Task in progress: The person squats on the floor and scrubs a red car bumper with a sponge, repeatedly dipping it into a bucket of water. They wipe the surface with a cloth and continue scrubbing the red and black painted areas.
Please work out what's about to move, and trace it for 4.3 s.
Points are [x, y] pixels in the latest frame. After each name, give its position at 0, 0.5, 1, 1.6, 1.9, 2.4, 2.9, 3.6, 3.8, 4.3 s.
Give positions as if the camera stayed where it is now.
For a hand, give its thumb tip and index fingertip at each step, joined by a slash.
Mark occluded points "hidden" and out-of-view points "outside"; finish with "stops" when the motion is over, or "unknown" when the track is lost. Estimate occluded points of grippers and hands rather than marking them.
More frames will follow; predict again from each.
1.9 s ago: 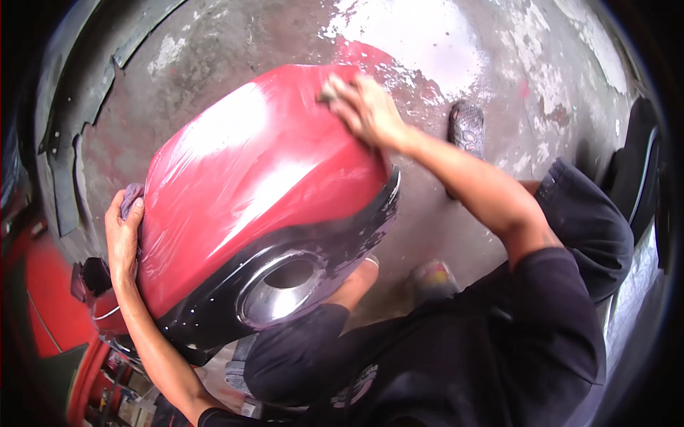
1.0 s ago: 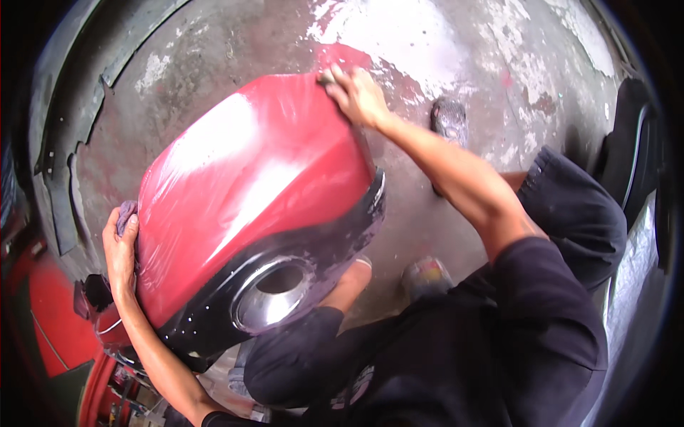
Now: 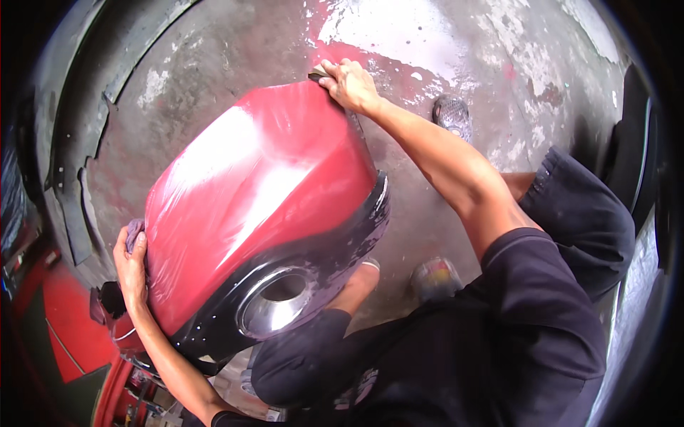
sanding sponge block: [320, 75] [332, 112] [321, 82] [332, 101] [303, 126] [296, 104] [299, 90] [304, 82] [329, 104] [467, 285]
purple cloth: [135, 232] [135, 237] [133, 235] [135, 239] [136, 236] [137, 234] [137, 232] [137, 232] [148, 231] [320, 109]
red and black car bumper: [260, 230] [261, 232] [259, 230] [258, 233] [259, 231] [259, 230] [260, 228] [247, 223] [249, 222] [232, 229]
left hand: [141, 234]/[136, 224] [142, 238]/[138, 228] [142, 236]/[138, 226] [143, 239]/[139, 228] [145, 236]/[140, 227] [151, 232]/[147, 228] [148, 229]/[143, 224] [150, 232]/[135, 221] [167, 239]/[145, 222] [342, 116]/[339, 101]
right hand: [325, 87]/[325, 72] [334, 116]/[331, 95] [328, 94]/[327, 78] [336, 108]/[335, 88] [309, 134]/[300, 114] [303, 111]/[297, 95] [304, 106]/[299, 90] [308, 84]/[308, 78] [348, 111]/[330, 97] [498, 312]/[465, 281]

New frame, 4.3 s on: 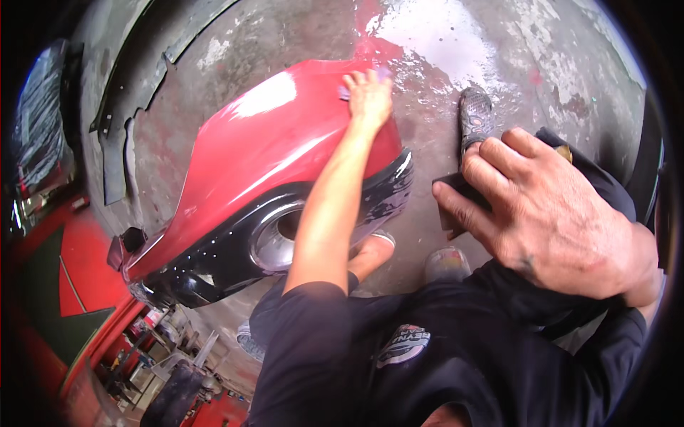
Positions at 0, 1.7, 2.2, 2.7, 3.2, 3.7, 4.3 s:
sanding sponge block: [457, 201] [482, 215] [474, 223] [471, 165] [477, 63] [450, 44] [391, 50]
purple cloth: [363, 85] [183, 204] [368, 101] [311, 147] [176, 271] [292, 314] hidden
left hand: [382, 94]/[381, 82] [200, 205]/[188, 192] [374, 122]/[376, 105] [312, 173]/[323, 149] [193, 276]/[183, 269] [293, 314]/[289, 306] [312, 329]/[301, 319]
right hand: [490, 240]/[455, 192] [508, 228]/[486, 197] [494, 232]/[474, 200] [509, 181]/[487, 162] [485, 66]/[456, 48] [446, 49]/[451, 46] [396, 54]/[392, 42]

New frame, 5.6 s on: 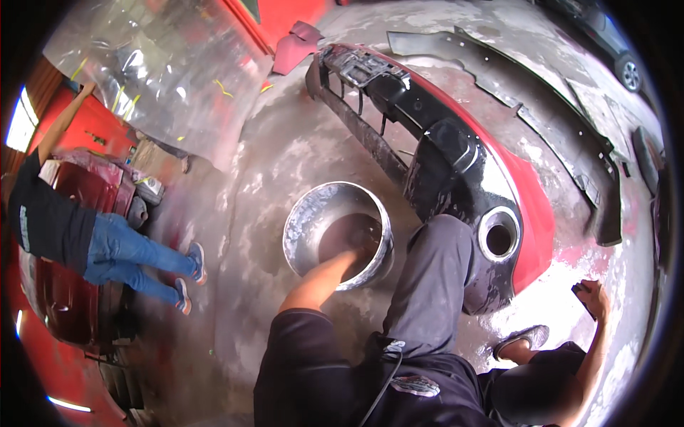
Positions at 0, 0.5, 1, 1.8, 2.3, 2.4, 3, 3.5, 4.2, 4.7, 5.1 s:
sanding sponge block: [580, 292] [578, 291] [563, 278] [540, 287] [547, 286] [542, 293] [528, 240] [522, 217] [528, 255] [522, 219] [522, 217]
purple cloth: [347, 263] [340, 264] [363, 179] [528, 235] [528, 258] [519, 278] [497, 144] [501, 145] [482, 125] [491, 135] [490, 136]
red and black car bumper: [476, 160] [476, 160] [476, 160] [476, 160] [476, 160] [476, 160] [504, 214] [503, 207] [499, 199] [501, 197] [500, 192]
left hand: [355, 262]/[353, 260] [354, 260]/[351, 258] [377, 173]/[378, 168] [519, 238]/[526, 236] [519, 268]/[525, 267] [510, 282]/[516, 284] [501, 149]/[501, 134] [504, 154]/[504, 139] [484, 133]/[489, 121] [487, 137]/[494, 127] [491, 140]/[494, 130]
right hand: [583, 295]/[584, 287] [577, 290]/[577, 289] [558, 285]/[563, 269] [537, 287]/[545, 284] [547, 289]/[555, 286] [541, 295]/[551, 293] [521, 250]/[539, 243] [516, 234]/[527, 218] [518, 262]/[530, 246] [511, 227]/[523, 209] [515, 227]/[523, 207]

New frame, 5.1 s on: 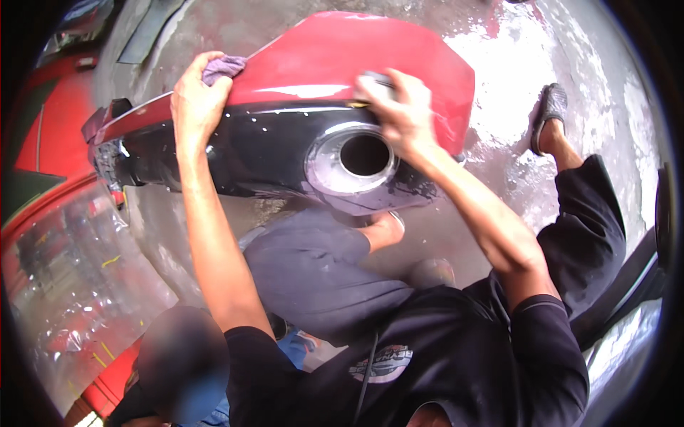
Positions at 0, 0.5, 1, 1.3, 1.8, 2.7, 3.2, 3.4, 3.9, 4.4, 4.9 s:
sanding sponge block: [372, 89] [288, 88] [250, 80] [411, 70] [549, 75] hidden hidden hidden hidden [492, 143] [475, 110]
purple cloth: [222, 69] [224, 68] [223, 71] [237, 63] [442, 98] [451, 119] [419, 125] [407, 120] [431, 142] [367, 148] [251, 81]
red and black car bumper: [305, 107] [315, 103] [296, 111] [281, 112] [236, 128] [236, 128] [236, 128] [236, 128] [236, 128] [236, 128] [317, 103]
left hand: [226, 76]/[221, 53] [221, 81]/[220, 58] [226, 79]/[223, 60] [238, 67]/[230, 52] [443, 112]/[448, 100] [488, 155]/[470, 107] [413, 146]/[399, 112] [398, 135]/[393, 108] [455, 134]/[436, 108] [351, 118]/[334, 95] [249, 57]/[235, 46]
right hand: [377, 106]/[357, 81] [318, 101]/[288, 78] [281, 85]/[259, 72] [415, 78]/[409, 55] [556, 93]/[545, 55] [457, 67]/[436, 49] [416, 105]/[399, 87] [427, 83]/[411, 67] [458, 100]/[438, 69] [495, 139]/[491, 99] [465, 113]/[466, 84]

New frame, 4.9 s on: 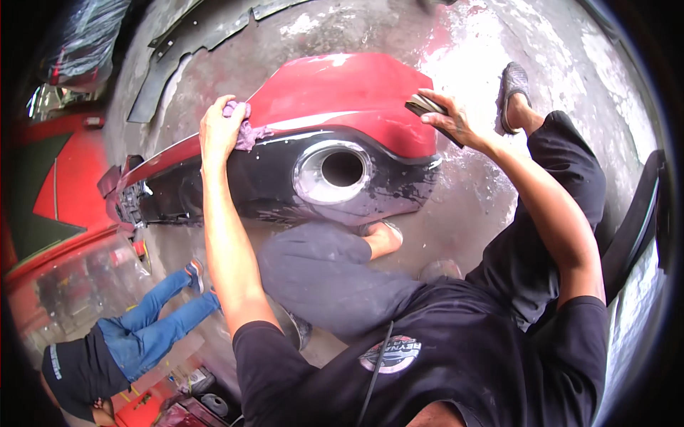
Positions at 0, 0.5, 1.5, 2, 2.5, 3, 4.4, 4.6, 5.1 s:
sanding sponge block: [427, 110] [280, 107] [367, 83] [390, 82] [349, 83] [271, 106] [287, 100] [378, 79] [360, 94]
purple cloth: [244, 126] [246, 123] [252, 113] [251, 110] [245, 109] [242, 114] [241, 116] [245, 114] [241, 118]
red and black car bumper: [299, 137] [303, 146] [308, 146] [302, 146] [311, 145] [311, 149] [308, 147] [312, 144] [319, 150]
left hand: [239, 107]/[228, 99] [249, 98]/[248, 97] [252, 86]/[256, 94] [247, 86]/[253, 91] [248, 83]/[249, 91] [247, 86]/[249, 94] [247, 86]/[251, 93] [251, 85]/[251, 95] [247, 90]/[245, 97]
right hand: [418, 114]/[416, 91] [294, 116]/[284, 100] [369, 93]/[356, 84] [381, 89]/[369, 79] [347, 97]/[329, 88] [298, 109]/[278, 97] [310, 104]/[295, 92] [370, 92]/[356, 86] [376, 97]/[366, 88]

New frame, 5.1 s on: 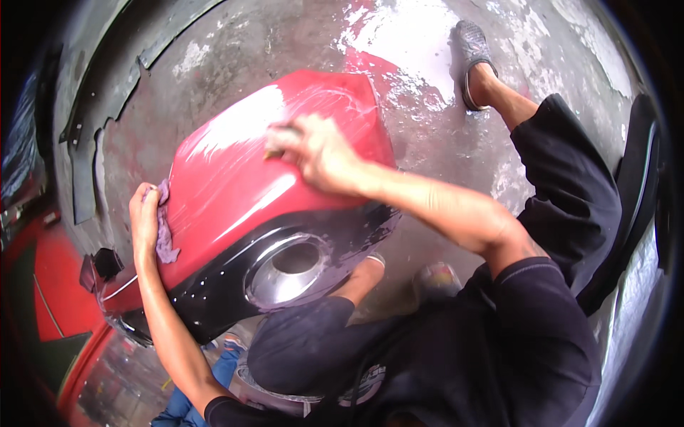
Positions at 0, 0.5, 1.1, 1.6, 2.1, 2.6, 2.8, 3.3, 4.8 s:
sanding sponge block: [280, 141] [326, 73] [325, 94] [307, 95] [327, 71] [321, 107] [324, 72] [310, 111] [322, 70]
right hand: [302, 136]/[284, 129] [322, 89]/[317, 81] [333, 108]/[321, 92] [314, 106]/[308, 87] [330, 84]/[325, 67] [331, 105]/[318, 90] [329, 82]/[323, 67] [321, 112]/[309, 96] [325, 80]/[323, 65]

